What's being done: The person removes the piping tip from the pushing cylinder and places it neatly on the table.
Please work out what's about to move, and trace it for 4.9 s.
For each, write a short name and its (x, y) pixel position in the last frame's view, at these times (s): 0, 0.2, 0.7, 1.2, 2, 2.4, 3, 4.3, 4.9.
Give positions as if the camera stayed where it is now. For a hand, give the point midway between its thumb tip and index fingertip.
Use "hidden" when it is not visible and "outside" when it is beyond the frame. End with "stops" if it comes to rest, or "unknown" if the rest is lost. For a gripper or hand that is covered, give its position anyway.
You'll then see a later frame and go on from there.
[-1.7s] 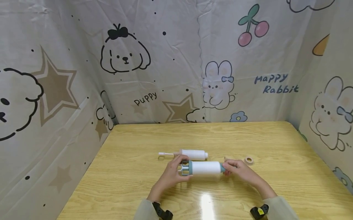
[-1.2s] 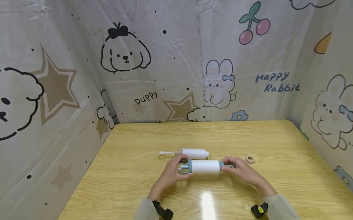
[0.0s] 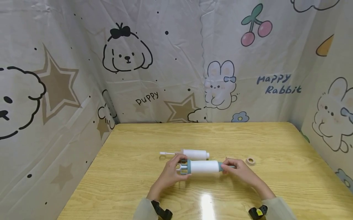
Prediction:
white piping cylinder with teal handle: (199, 167) (199, 167) (199, 166) (198, 167) (198, 167) (198, 167) (199, 167) (196, 167) (193, 171)

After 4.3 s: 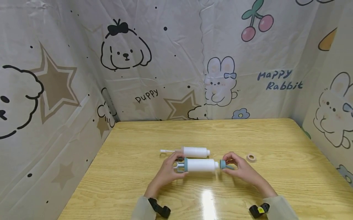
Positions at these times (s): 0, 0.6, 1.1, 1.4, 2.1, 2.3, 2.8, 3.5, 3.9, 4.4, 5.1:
teal screw ring: (223, 164) (223, 165) (223, 165) (223, 165) (220, 165) (216, 166) (208, 168) (205, 169) (204, 168) (204, 168) (205, 171)
teal piping tip: (230, 167) (230, 168) (230, 168) (230, 168) (226, 168) (222, 169) hidden hidden (210, 170) (209, 170) (200, 170)
left hand: (187, 163) (184, 167) (183, 168) (183, 168) (187, 161) (192, 162) (201, 167) stops
right hand: (221, 163) (221, 163) (221, 164) (221, 164) (218, 164) (215, 165) (207, 168) (207, 165) (212, 170) (210, 171) (208, 171)

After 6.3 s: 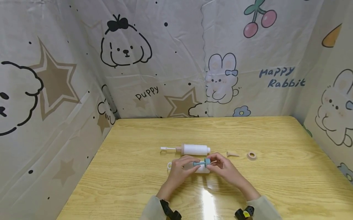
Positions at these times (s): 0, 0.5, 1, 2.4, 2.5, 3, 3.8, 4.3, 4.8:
teal screw ring: (207, 162) (218, 161) (229, 161) (258, 165) (258, 165) (259, 167) (261, 172) stops
teal piping tip: (198, 164) (199, 163) (205, 163) (231, 165) (232, 165) (233, 165) (234, 166) (238, 168) (239, 170)
left hand: (199, 163) (200, 162) (206, 162) (231, 164) (232, 164) (233, 164) (234, 165) (238, 167) (237, 169)
right hand: (205, 161) (215, 159) (227, 160) (254, 163) (255, 163) (255, 165) (257, 171) stops

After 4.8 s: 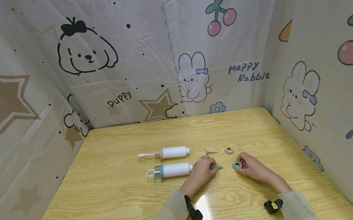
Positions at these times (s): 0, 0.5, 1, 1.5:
right hand: (234, 165) (234, 165) (234, 165) (234, 157)

